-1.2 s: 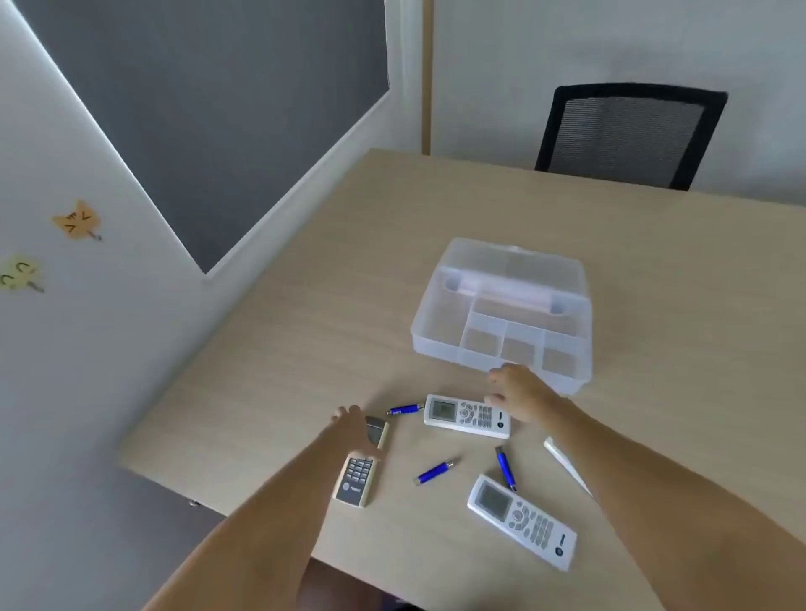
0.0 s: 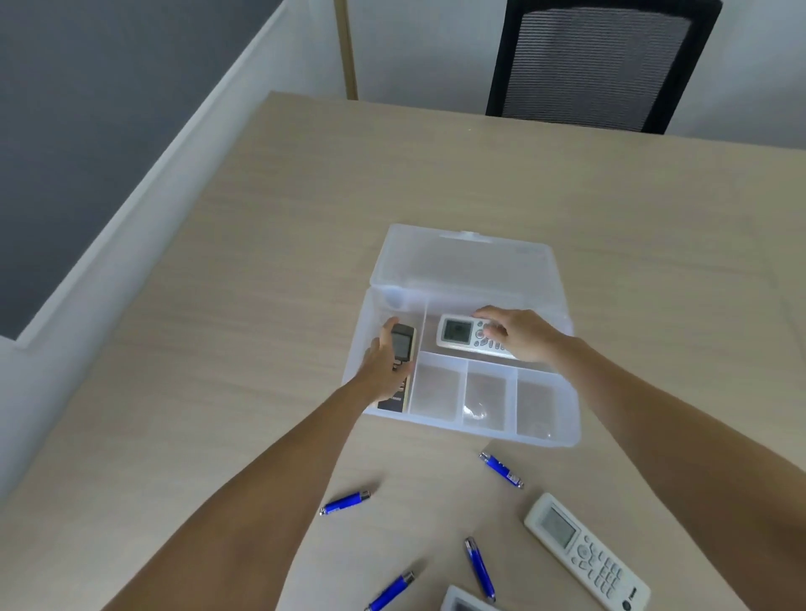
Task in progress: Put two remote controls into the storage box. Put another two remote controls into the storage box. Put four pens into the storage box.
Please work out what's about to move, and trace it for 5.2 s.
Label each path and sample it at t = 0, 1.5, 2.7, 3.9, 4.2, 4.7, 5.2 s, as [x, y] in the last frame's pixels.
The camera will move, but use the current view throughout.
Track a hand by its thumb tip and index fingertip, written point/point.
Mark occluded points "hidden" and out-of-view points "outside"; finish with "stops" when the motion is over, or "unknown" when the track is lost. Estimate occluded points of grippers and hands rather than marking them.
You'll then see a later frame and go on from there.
white remote control: [477, 335] [476, 364] hidden hidden hidden hidden hidden
white remote control: [587, 554] [621, 515] [484, 349] hidden hidden hidden hidden
white remote control: [469, 602] outside [472, 321] [475, 340] stops
blue pen: [344, 503] [344, 503] [344, 503] [361, 500] [392, 545] [413, 430] [407, 375]
blue pen: [390, 591] [390, 591] [390, 591] [390, 591] [397, 577] [421, 436] [415, 378]
blue pen: [501, 470] [501, 470] [501, 470] [493, 462] [554, 552] [507, 559] [516, 407]
blue pen: [480, 568] [480, 568] [480, 568] [480, 568] [480, 568] [503, 574] [511, 409]
left hand: [409, 361]/[396, 319] outside/[481, 592] [470, 326]/[462, 299] [355, 515]/[350, 500] [414, 592]/[390, 556] [421, 460]/[409, 448] [418, 390]/[419, 398]
right hand: [485, 328]/[476, 316] [613, 556]/[628, 520] [575, 366]/[578, 347] [509, 480]/[498, 461] [554, 567]/[574, 582] [512, 573]/[536, 589] [529, 407]/[543, 415]

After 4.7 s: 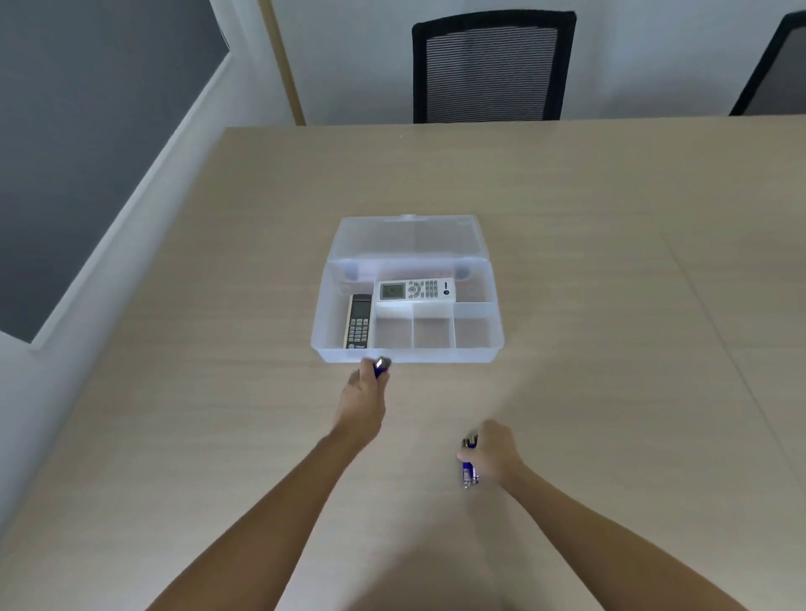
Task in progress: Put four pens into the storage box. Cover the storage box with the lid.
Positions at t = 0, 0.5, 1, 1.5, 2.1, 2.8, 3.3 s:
blue pen: [378, 368] [369, 330] [450, 318] [470, 344] [458, 358] [458, 358] hidden
blue pen: [383, 367] [375, 330] [458, 321] [477, 346] [467, 356] [467, 356] hidden
blue pen: [472, 464] [467, 348] [486, 354] [486, 354] [486, 354] [486, 354] hidden
blue pen: [466, 467] [462, 348] [477, 352] [477, 352] [477, 352] [477, 352] hidden
translucent storage box lid: [408, 238] [408, 238] [408, 238] [408, 238] [409, 234] [396, 296] [407, 302]
left hand: [380, 373]/[372, 370] [372, 325]/[375, 333] [462, 307]/[467, 302] [475, 334]/[475, 331] [396, 338]/[376, 324] [289, 349]/[276, 349] [356, 354]/[311, 333]
right hand: [467, 454]/[482, 453] [466, 331]/[474, 330] [517, 272]/[521, 266] [481, 293]/[486, 287] [467, 269]/[467, 263] [497, 257]/[477, 276] [456, 348]/[496, 318]

